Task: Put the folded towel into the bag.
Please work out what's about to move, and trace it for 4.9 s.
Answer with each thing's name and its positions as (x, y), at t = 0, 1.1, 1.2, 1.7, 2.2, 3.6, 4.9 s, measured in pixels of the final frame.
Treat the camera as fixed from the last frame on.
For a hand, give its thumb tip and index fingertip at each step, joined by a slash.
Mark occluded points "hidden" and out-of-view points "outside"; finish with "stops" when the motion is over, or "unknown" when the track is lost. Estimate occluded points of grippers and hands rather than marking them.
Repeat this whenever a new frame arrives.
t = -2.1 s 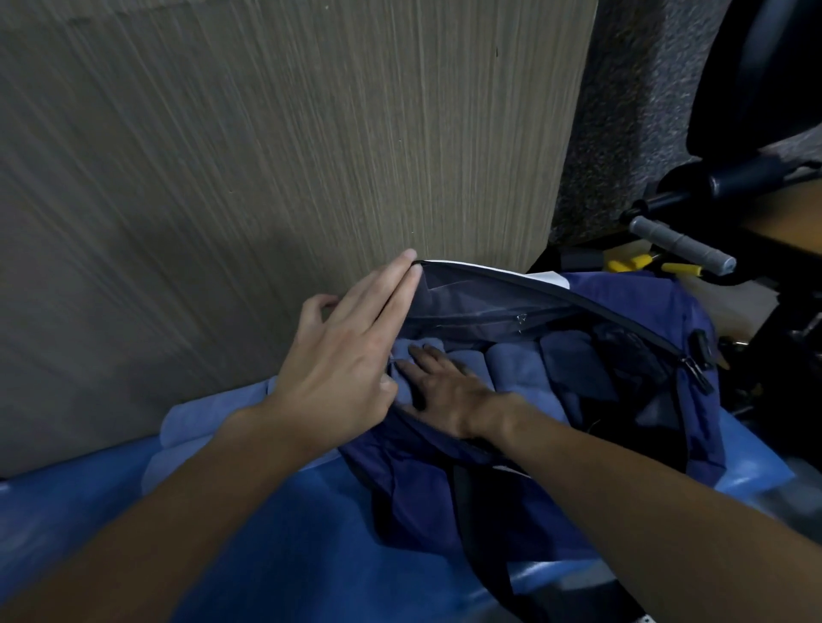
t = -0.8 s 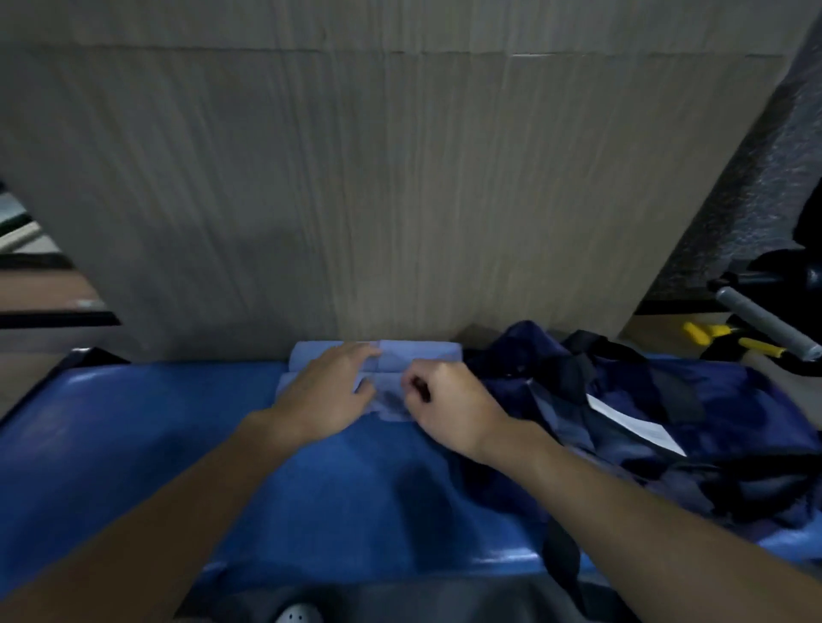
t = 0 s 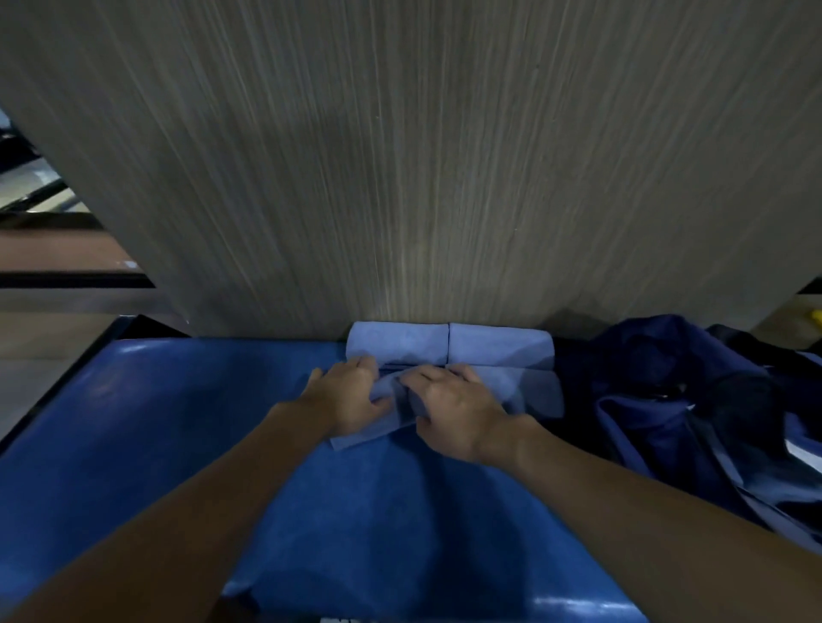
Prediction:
navy duffel bag: (706, 424) (706, 424) (706, 424) (641, 438) (623, 434) (683, 446) (694, 461)
rolled blue towel: (381, 407) (541, 403) (612, 414) outside outside (711, 405) (694, 415)
left hand: (390, 398)/(374, 379) (550, 375)/(502, 338) (608, 379)/(570, 336) outside outside/(804, 437) outside (780, 375)/(810, 295)
right hand: (419, 412)/(402, 383) (558, 367)/(573, 319) (630, 371)/(637, 315) outside outside (709, 389)/(741, 351) (679, 430)/(703, 373)

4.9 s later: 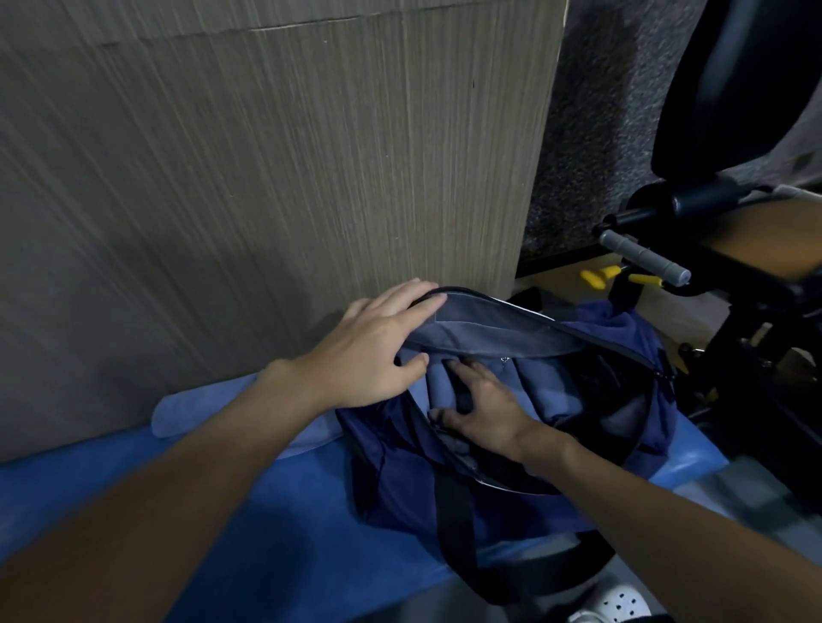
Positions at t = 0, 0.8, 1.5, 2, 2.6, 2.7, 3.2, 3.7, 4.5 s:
navy duffel bag: (507, 421) (537, 398) (537, 398) (537, 398) (537, 398) (537, 398) (537, 398) (490, 419) (486, 410)
rolled blue towel: (446, 392) (470, 416) stops
rolled blue towel: (312, 434) (312, 434) (305, 421) (296, 448) (221, 452) (202, 449) (357, 419) (570, 467) (520, 391)
left hand: (428, 353)/(441, 288) (242, 410)/(255, 381) (259, 443)/(253, 408) (277, 469)/(259, 453) (196, 485)/(195, 475) (172, 494)/(180, 478) (268, 498)/(287, 471) (518, 389)/(521, 380) (546, 323)/(521, 249)
right hand: (427, 408)/(449, 355) (292, 419)/(279, 404) (282, 457)/(275, 421) (294, 449)/(287, 417) (202, 444)/(267, 400) (179, 440)/(232, 424) (344, 382)/(390, 325) (582, 438)/(599, 376) (528, 366)/(544, 341)

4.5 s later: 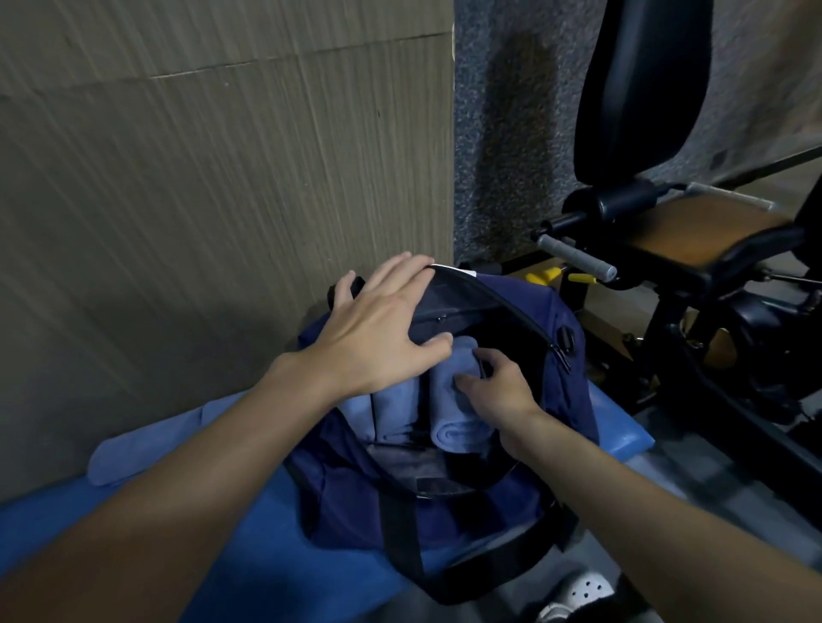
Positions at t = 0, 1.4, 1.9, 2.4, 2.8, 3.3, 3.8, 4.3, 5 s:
navy duffel bag: (443, 417) (451, 423) (456, 423) (460, 418) (497, 385) stops
rolled blue towel: (457, 396) (439, 386) (438, 382) (453, 402) stops
rolled blue towel: (144, 447) (144, 447) (144, 447) (144, 447) (144, 447) (144, 447) (145, 454) (139, 500) (73, 461)
left hand: (452, 330)/(432, 263) (424, 335)/(427, 274) (411, 354)/(421, 296) (374, 392)/(402, 353) (187, 447)/(227, 429) (115, 480)/(126, 462) (117, 468)/(115, 442) (132, 497)/(126, 507) (46, 483)/(61, 460)
right hand: (459, 371)/(475, 346) (426, 388)/(437, 351) (428, 397)/(438, 357) (396, 413)/(405, 408) (253, 455)/(256, 468) (173, 471)/(170, 456) (200, 459)/(160, 423) (185, 487)/(145, 455) (53, 447)/(149, 385)

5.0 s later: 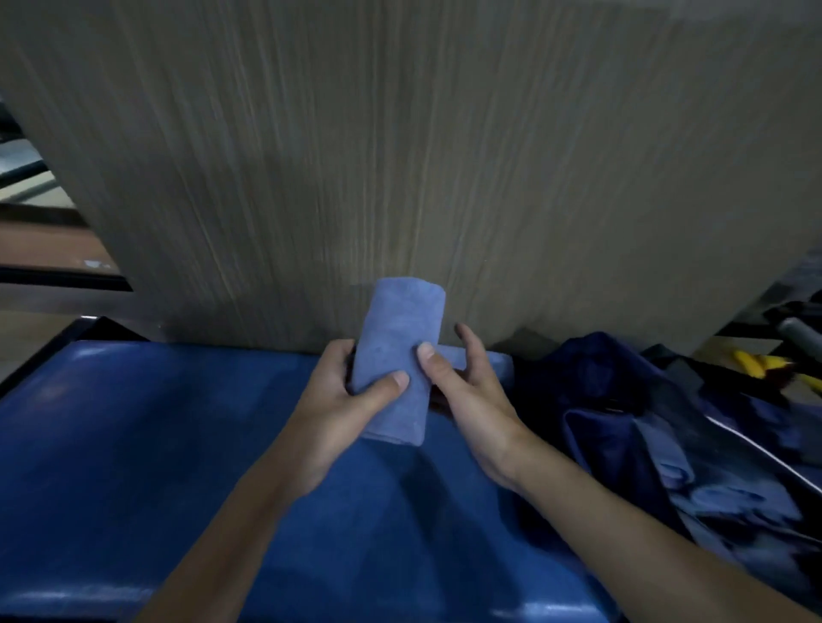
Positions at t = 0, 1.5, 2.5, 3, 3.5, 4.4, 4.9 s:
navy duffel bag: (674, 462) (573, 461) (600, 472) (601, 487) (602, 485) (617, 481) (614, 485)
rolled blue towel: (401, 360) outside (772, 482) (773, 495) (767, 483) (762, 466) (757, 468)
left hand: (408, 376)/(382, 352) outside outside outside outside outside outside
right hand: (418, 345)/(454, 315) outside (793, 422)/(807, 399) (762, 447)/(781, 434) (746, 444)/(776, 417) (748, 433)/(771, 397) (735, 438)/(756, 412)

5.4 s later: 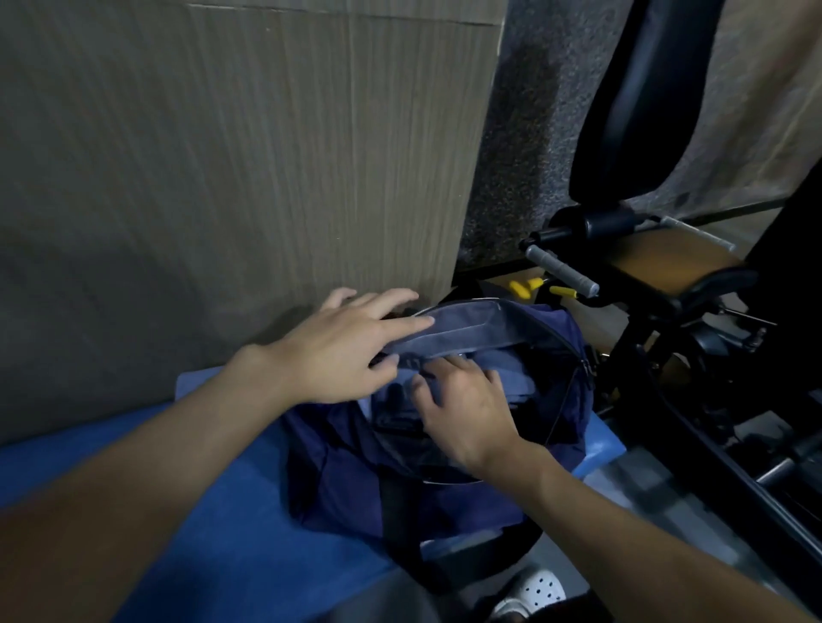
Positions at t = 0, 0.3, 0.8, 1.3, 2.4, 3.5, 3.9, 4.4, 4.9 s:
navy duffel bag: (437, 424) (466, 407) (466, 407) (466, 407) (466, 407) (437, 424) (435, 412) (434, 406) (437, 412)
rolled blue towel: (199, 382) (199, 382) (199, 382) (209, 387) (137, 358) (519, 393) (493, 414) (441, 369) (444, 377)
left hand: (396, 354)/(432, 312) (268, 363)/(297, 321) (151, 393)/(159, 383) (199, 404)/(197, 385) (145, 351)/(156, 355) (422, 359)/(440, 328) (435, 302)/(440, 251) (426, 254)/(433, 237) (418, 280)/(428, 263)
right hand: (414, 372)/(420, 378) (305, 385)/(312, 398) (185, 417)/(197, 404) (215, 392)/(227, 360) (144, 336)/(223, 320) (527, 359)/(519, 325) (496, 380)/(492, 351) (447, 354)/(443, 327) (420, 353)/(425, 323)

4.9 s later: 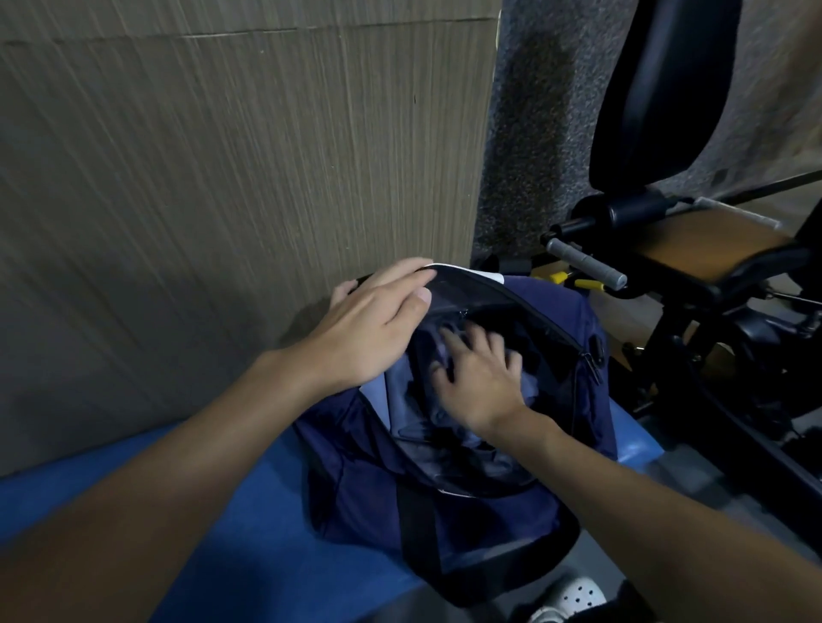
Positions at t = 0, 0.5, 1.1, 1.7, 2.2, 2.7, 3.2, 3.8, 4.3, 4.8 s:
navy duffel bag: (460, 417) (466, 424) (449, 416) (443, 408) (425, 412) (407, 421) (389, 441) (383, 433) (382, 432) (392, 435)
left hand: (423, 287)/(436, 268) (413, 368)/(426, 338) (344, 382)/(339, 393) (313, 319)/(319, 330) (277, 320)/(287, 331) (275, 335)/(287, 334) (584, 342)/(583, 324) (602, 362)/(570, 339) (570, 322)/(551, 336) (526, 326)/(498, 352)
right hand: (435, 359)/(440, 328) (471, 408)/(453, 380) (590, 398)/(586, 402) (595, 333)/(587, 343) (589, 365)/(584, 362) (570, 327)/(567, 326) (571, 334)/(580, 338) (605, 341)/(596, 328) (589, 339)/(584, 331) (587, 354)/(584, 355)

